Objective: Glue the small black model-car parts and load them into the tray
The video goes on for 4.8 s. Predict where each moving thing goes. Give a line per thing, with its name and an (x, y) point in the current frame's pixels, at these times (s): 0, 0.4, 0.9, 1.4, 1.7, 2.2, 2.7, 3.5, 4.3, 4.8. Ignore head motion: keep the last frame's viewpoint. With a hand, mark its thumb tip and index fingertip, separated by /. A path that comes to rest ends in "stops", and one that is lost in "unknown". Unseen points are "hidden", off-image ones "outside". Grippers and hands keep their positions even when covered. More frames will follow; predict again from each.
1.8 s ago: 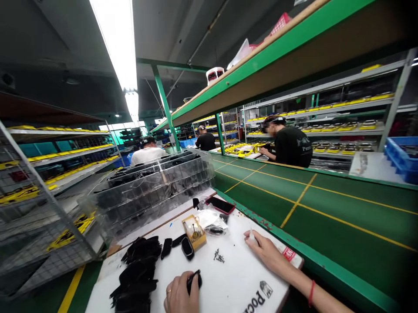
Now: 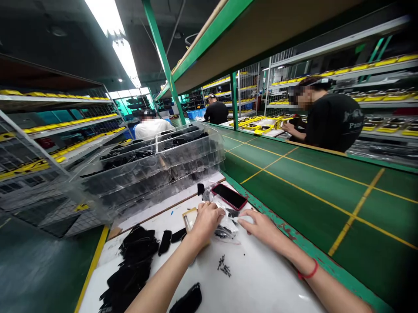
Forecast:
small white glue bottle: (246, 221) (248, 214) (253, 212) (258, 213) (228, 214) (197, 217) (197, 221) hidden hidden hidden
white tissue: (220, 211) (223, 213) (223, 206) (199, 196) (182, 185) (178, 197) (192, 215) (196, 218) (196, 220) (195, 217)
clear plastic bag of screws: (225, 230) (225, 230) (225, 230) (225, 230) (225, 230) (225, 230) (225, 230) (225, 230) (221, 229) (223, 221)
left hand: (223, 216)/(225, 217) (222, 209)/(224, 212) (221, 197)/(225, 202) (198, 185)/(202, 188) (174, 177)/(175, 180) (166, 187)/(165, 188) (185, 218)/(188, 214) (189, 220)/(194, 220) (189, 214)/(188, 218) (216, 218)/(214, 220)
right hand: (240, 220)/(240, 221) (241, 210)/(238, 213) (245, 209)/(242, 208) (250, 211)/(247, 207) (222, 217)/(222, 212) (195, 219)/(196, 210) (197, 221)/(194, 222) (201, 225)/(198, 220) (227, 230)/(226, 230) (228, 215)/(228, 216)

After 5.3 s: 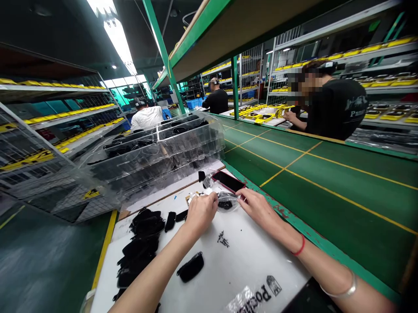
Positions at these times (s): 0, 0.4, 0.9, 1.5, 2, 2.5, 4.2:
clear plastic bag of screws: (226, 202) (220, 204) (218, 208) (207, 215) (200, 218) (202, 217) (207, 219)
bunch of small black screws: (223, 239) (223, 239) (221, 244) (227, 238) (222, 204) hidden hidden
right hand: (238, 200)/(234, 198) (235, 212)/(231, 212) (222, 246)/(217, 250) (228, 237)/(226, 239) (222, 204)/(220, 205) (225, 245)/(220, 238) (235, 222)/(232, 220)

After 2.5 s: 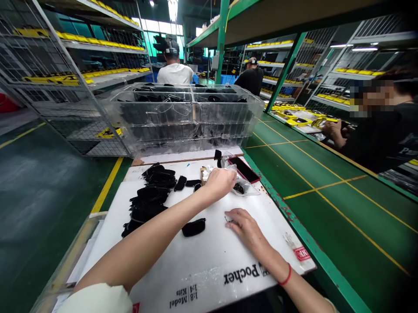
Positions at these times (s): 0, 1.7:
right hand: (229, 221)/(226, 214) (249, 206)/(245, 203)

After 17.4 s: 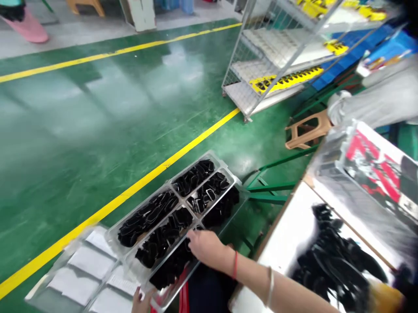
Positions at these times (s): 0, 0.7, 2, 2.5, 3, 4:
clear compartment tray of black parts: (180, 224) (195, 218) stops
handful of black model-car parts: hidden outside outside outside outside (152, 253)
handful of black model-car parts: hidden hidden hidden hidden (307, 229) (182, 223)
left hand: (150, 283)/(144, 288) outside/(306, 284) outside/(330, 300) outside outside/(266, 312) (149, 261)/(149, 257)
right hand: (193, 243)/(191, 238) (365, 303)/(364, 272) unknown

